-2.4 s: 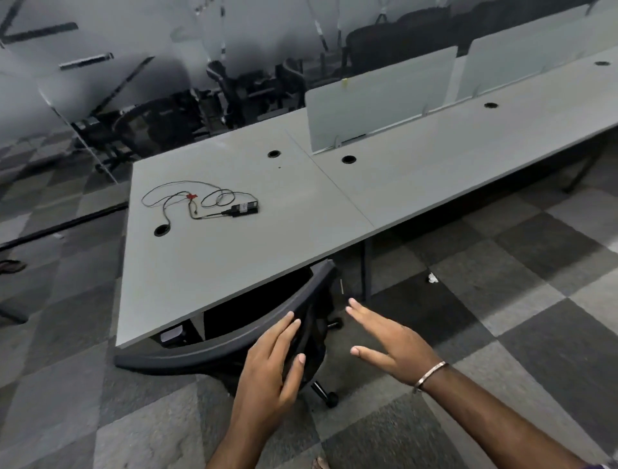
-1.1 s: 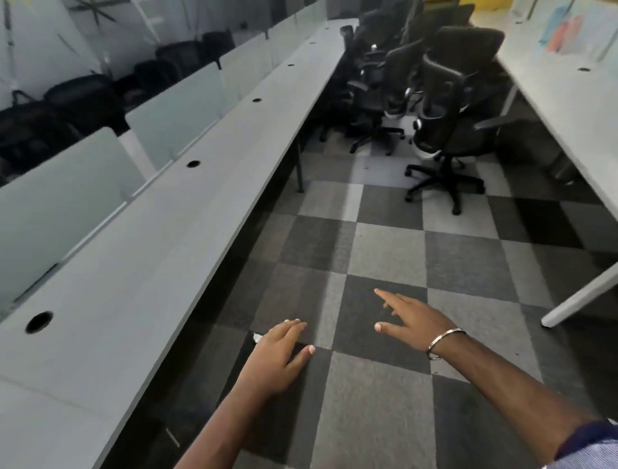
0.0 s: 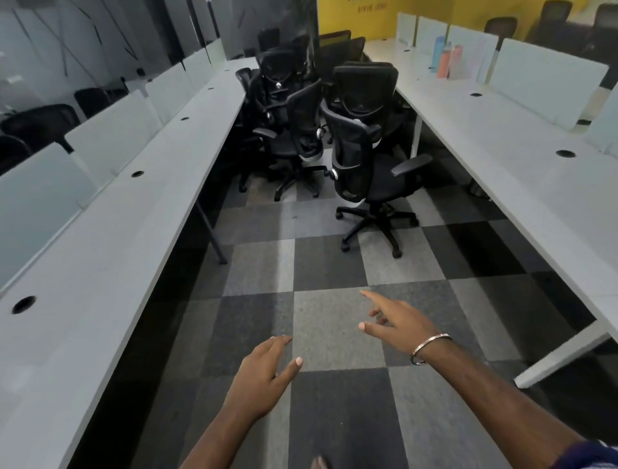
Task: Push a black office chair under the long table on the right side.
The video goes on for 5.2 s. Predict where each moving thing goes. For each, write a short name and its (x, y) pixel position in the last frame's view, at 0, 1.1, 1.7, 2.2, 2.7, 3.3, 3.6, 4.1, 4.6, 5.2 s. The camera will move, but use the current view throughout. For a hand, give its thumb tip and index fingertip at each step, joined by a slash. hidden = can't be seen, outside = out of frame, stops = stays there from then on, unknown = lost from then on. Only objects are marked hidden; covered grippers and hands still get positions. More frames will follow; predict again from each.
black mesh-back office chair: (372, 169) (372, 169) (372, 169) (372, 169) (366, 170) (376, 172) (381, 178) (370, 192) (346, 216) (335, 246)
left hand: (297, 357)/(292, 335) (316, 145)/(312, 143) (330, 86)/(330, 86) (322, 105)/(334, 103) (325, 125)/(330, 119) (356, 134)/(357, 131) (366, 142)/(368, 138) (349, 167)/(351, 160) (339, 190)/(333, 181) (340, 238)/(329, 225)
right hand: (360, 324)/(361, 289) (382, 143)/(385, 135) (375, 86)/(377, 81) (336, 94)/(344, 99) (338, 130)/(344, 131) (387, 139)/(387, 137) (405, 145)/(401, 145) (389, 171)/(385, 169) (374, 191)/(371, 186) (374, 231)/(372, 222)

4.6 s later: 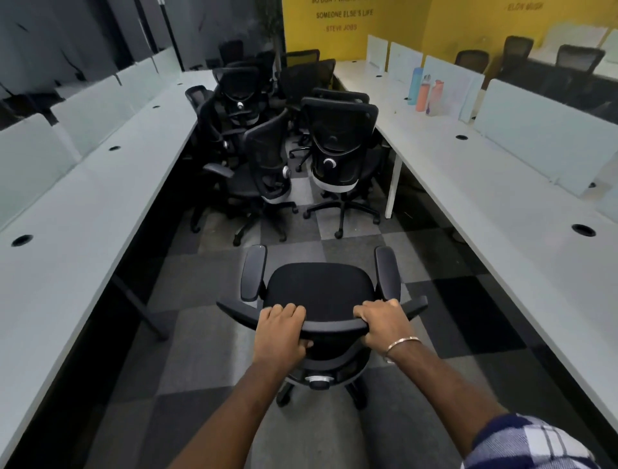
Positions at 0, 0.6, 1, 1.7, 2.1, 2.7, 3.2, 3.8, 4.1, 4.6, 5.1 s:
black mesh-back office chair: (321, 314) (305, 380) (290, 458) outside outside outside outside hidden hidden hidden hidden
left hand: (313, 339)/(303, 322) outside/(297, 465) outside outside unknown
right hand: (369, 335)/(363, 325) (380, 462)/(375, 438) outside outside unknown

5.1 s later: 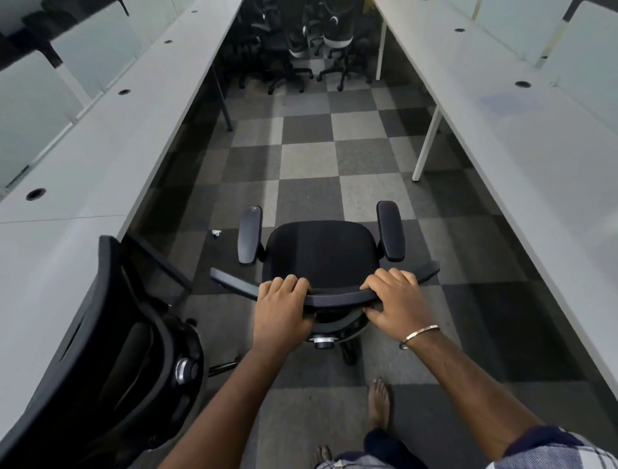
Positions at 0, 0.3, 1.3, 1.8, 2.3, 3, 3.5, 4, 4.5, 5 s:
black mesh-back office chair: (322, 278) (326, 331) outside outside (333, 351) (360, 276) (339, 259) (350, 271) (406, 306) (487, 341)
left hand: (308, 314)/(304, 301) (316, 375)/(311, 359) outside outside (321, 392)/(306, 376) (358, 311)/(345, 294) (334, 273)/(314, 285) (322, 241)/(303, 250) (377, 261)/(354, 266) (463, 291)/(432, 296)
right hand: (371, 314)/(369, 299) (384, 373)/(382, 356) outside outside (362, 396)/(386, 369) (397, 306)/(415, 285) (371, 316)/(397, 307) (325, 318)/(357, 336) (367, 341)/(397, 368) (460, 383)/(503, 423)

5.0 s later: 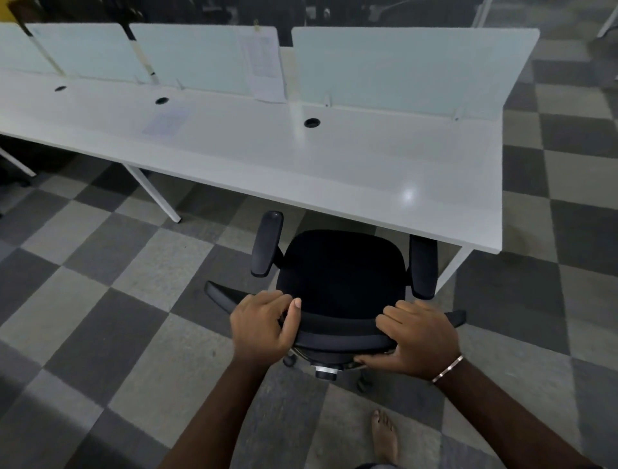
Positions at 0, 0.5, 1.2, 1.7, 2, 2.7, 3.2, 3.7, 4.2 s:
black mesh-back office chair: (338, 305) (373, 270) (371, 240) (366, 254) (362, 267) (371, 262) (368, 253) (357, 253) (357, 253)
left hand: (292, 293)/(282, 321) (337, 243)/(327, 268) (338, 193)/(328, 209) (334, 224)/(319, 244) (328, 246)/(313, 268) (329, 226)/(327, 249) (342, 230)/(338, 233) (312, 258)/(312, 235) (178, 317)/(169, 299)
right hand: (359, 346)/(396, 332) (397, 290)/(433, 279) (390, 236)/(423, 230) (379, 272)/(413, 266) (377, 296)/(413, 291) (392, 272)/(423, 261) (367, 256)/(395, 246) (347, 234)/(357, 244) (206, 277)/(213, 278)

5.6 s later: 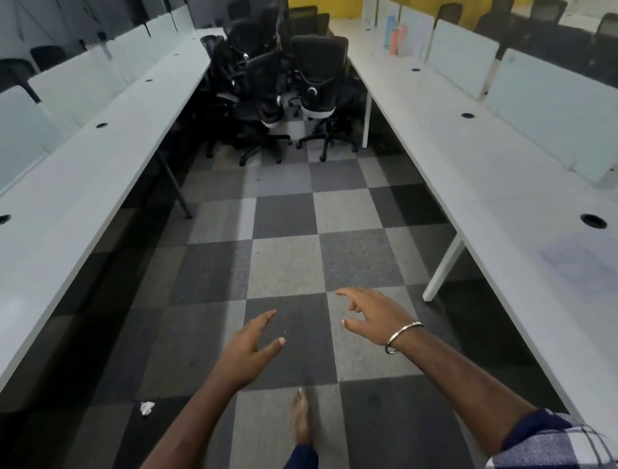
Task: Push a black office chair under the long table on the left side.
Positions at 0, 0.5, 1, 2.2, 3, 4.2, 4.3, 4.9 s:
left hand: (279, 334)/(272, 305) (251, 226)/(248, 212) (260, 161)/(256, 153) (249, 95)/(246, 93) (252, 77)/(248, 78) (258, 63)/(259, 58) (257, 64)/(258, 59) (248, 73)/(249, 68)
right hand: (342, 315)/(337, 286) (305, 213)/(308, 195) (307, 159)/(310, 148) (292, 94)/(294, 92) (290, 71)/(291, 72) (279, 51)/(276, 46) (278, 49)/(272, 43) (277, 67)/(273, 69)

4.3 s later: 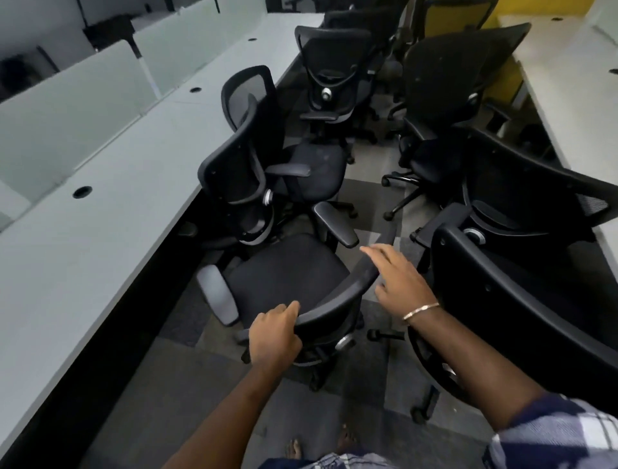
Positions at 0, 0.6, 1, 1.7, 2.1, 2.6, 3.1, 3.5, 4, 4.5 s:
black mesh-back office chair: (301, 292) (282, 360) (270, 396) outside outside outside outside hidden hidden hidden
left hand: (283, 341)/(290, 329) (217, 448)/(223, 435) outside outside outside unknown
right hand: (382, 284)/(365, 250) (353, 391)/(339, 377) outside outside outside unknown

